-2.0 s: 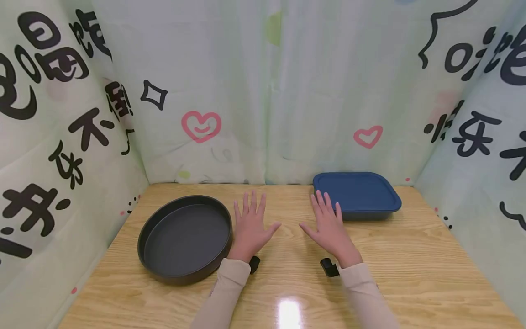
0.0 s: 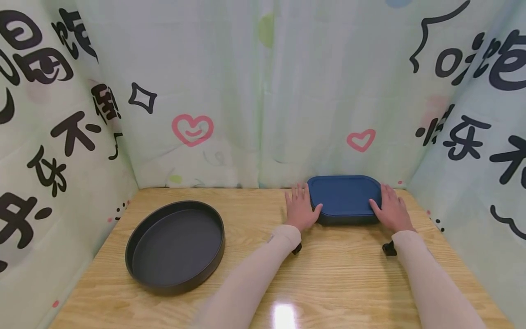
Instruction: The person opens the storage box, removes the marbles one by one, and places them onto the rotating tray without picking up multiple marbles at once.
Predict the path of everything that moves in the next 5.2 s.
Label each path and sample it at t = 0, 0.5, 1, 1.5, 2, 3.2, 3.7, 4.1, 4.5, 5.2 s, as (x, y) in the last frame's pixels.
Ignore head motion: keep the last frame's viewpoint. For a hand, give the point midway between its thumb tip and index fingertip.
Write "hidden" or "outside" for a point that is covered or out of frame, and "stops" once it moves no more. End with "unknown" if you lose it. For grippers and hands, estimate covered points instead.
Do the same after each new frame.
blue storage box: (346, 218) (346, 217) (341, 218) (333, 221) (324, 226) (310, 237) (301, 242) (300, 244) (297, 252) (299, 260)
blue box lid: (346, 196) (346, 195) (340, 196) (332, 199) (322, 204) (305, 215) (307, 214) (306, 215) (297, 218) (295, 223)
right hand: (380, 191) (380, 193) (377, 195) (370, 197) (359, 200) (338, 205) (330, 210) (326, 216) (322, 210) (320, 205)

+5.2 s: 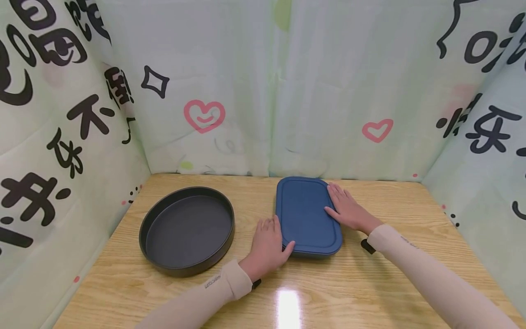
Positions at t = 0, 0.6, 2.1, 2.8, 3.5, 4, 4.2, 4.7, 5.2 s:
blue storage box: (309, 250) (298, 255) (298, 220) stops
blue box lid: (307, 214) (298, 217) (297, 216) (297, 215) (299, 212) (299, 209) (300, 206) (299, 183) (353, 169)
left hand: (291, 227) (280, 231) unknown
right hand: (331, 196) (322, 198) (285, 243) (286, 248) (286, 239) (291, 235) (295, 227) (318, 192) (384, 154)

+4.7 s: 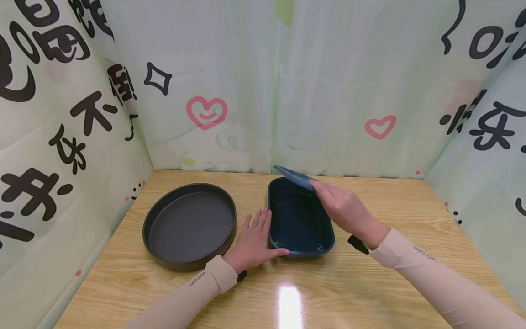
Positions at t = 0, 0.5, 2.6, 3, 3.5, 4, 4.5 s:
blue box lid: (301, 180) (355, 166) (398, 213) (401, 215) stops
right hand: (320, 189) (387, 151) (447, 212) (450, 213) (444, 209) (414, 183) (356, 185)

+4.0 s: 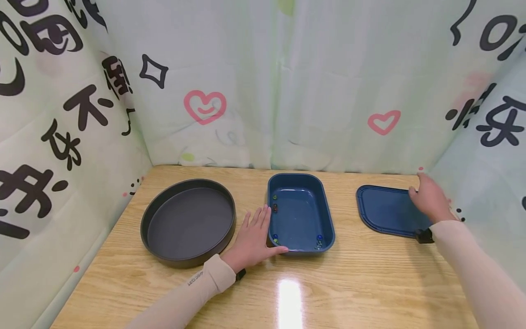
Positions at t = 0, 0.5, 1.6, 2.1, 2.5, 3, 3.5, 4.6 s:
right hand: (418, 180) (358, 182) (333, 207) (330, 205) (330, 193) unknown

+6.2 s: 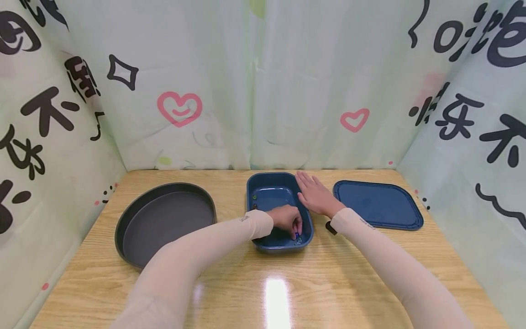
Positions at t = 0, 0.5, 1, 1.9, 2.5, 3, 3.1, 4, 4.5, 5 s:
dark blue marble: (297, 236) (297, 233) (299, 224) (262, 197) (196, 180) (191, 186) (191, 188) (190, 198) stops
left hand: (304, 235) (305, 233) (307, 225) (272, 196) (209, 179) (201, 186) (201, 188) (200, 199) (199, 199) (198, 191)

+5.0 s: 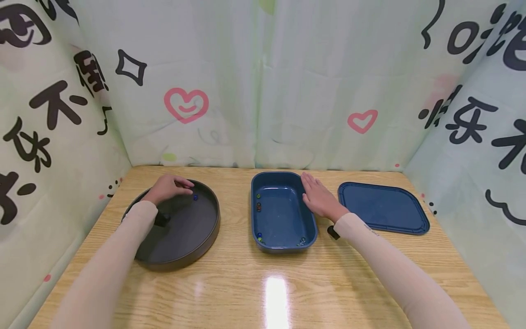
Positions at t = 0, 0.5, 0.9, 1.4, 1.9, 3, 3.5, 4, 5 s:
clear glass marble: (302, 239) (302, 239) (302, 239) (302, 239) (302, 239) (299, 239) (297, 233) (295, 221) (226, 199)
left hand: (203, 188) (236, 181) (279, 190) (307, 213) (311, 230) (307, 240) (306, 234) (303, 223) (236, 201)

